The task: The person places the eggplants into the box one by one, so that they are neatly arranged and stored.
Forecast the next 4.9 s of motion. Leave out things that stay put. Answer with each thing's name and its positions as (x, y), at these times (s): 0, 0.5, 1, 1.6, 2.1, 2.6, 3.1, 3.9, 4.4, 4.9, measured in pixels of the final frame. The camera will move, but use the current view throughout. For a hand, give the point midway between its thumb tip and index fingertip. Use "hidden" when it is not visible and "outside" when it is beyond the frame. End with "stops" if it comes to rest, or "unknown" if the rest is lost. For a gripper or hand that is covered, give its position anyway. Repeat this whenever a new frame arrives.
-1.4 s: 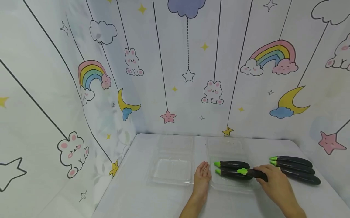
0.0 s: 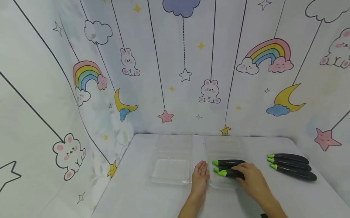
left hand: (207, 168) (207, 168) (207, 168) (207, 168) (207, 168) (205, 159) (205, 154) (208, 152) stops
right hand: (237, 176) (236, 179) (235, 179) (234, 178) (243, 168) (254, 157) (255, 155) (251, 155) stops

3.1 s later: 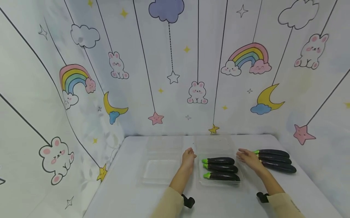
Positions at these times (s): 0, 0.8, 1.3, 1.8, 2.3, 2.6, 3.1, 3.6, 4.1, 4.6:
left hand: (195, 153) (197, 151) (197, 150) (197, 150) (197, 152) (197, 153) (198, 155) (197, 155) (196, 156) (197, 165)
right hand: (240, 152) (237, 152) (237, 151) (237, 151) (237, 152) (237, 153) (239, 153) (240, 155) (241, 156) (248, 168)

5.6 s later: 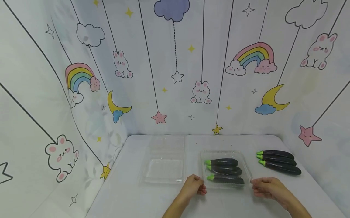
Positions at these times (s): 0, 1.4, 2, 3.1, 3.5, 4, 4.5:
dark purple eggplant with green stem: (225, 179) (226, 178) (228, 170) (230, 159) stops
clear plastic clamshell box: (225, 170) (225, 168) (227, 161) (229, 152) stops
left hand: (205, 182) (206, 180) (209, 172) (212, 159) (212, 159) (208, 160) (191, 156)
right hand: (254, 184) (254, 182) (254, 173) (254, 161) (255, 161) (264, 160) (269, 161)

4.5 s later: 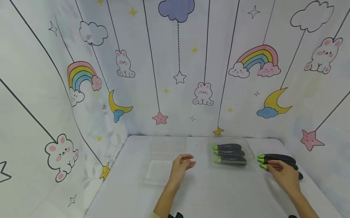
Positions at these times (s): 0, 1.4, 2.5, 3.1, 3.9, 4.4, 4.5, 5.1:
dark purple eggplant with green stem: (281, 171) (274, 170) (277, 174) (281, 168) (277, 160) (267, 158) (264, 158) (246, 157)
clear plastic clamshell box: (164, 170) (164, 170) (165, 170) (165, 170) (170, 171) (173, 171) (173, 171) (176, 172)
left hand: (192, 158) (138, 162) (144, 166) (144, 166) (148, 167) (151, 168) stops
right hand: (271, 165) (281, 174) (287, 177) (289, 173) (282, 165) (271, 164) (268, 164) (252, 163)

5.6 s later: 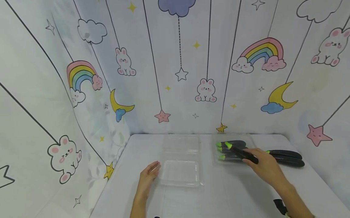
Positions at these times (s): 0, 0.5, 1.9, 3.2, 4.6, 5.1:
dark purple eggplant with green stem: (242, 153) (230, 152) (209, 152) (198, 153) (183, 158) (182, 161)
right hand: (245, 156) (234, 155) (213, 155) (201, 156) (186, 159) (185, 163)

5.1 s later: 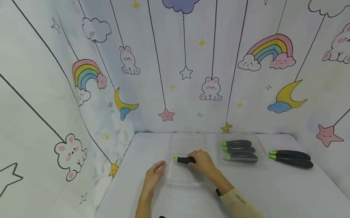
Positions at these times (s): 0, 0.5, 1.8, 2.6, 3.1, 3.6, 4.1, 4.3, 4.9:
right hand: (189, 162) (190, 163) (203, 156) (218, 152) (228, 151) (239, 151) (248, 151) (253, 151) (266, 152)

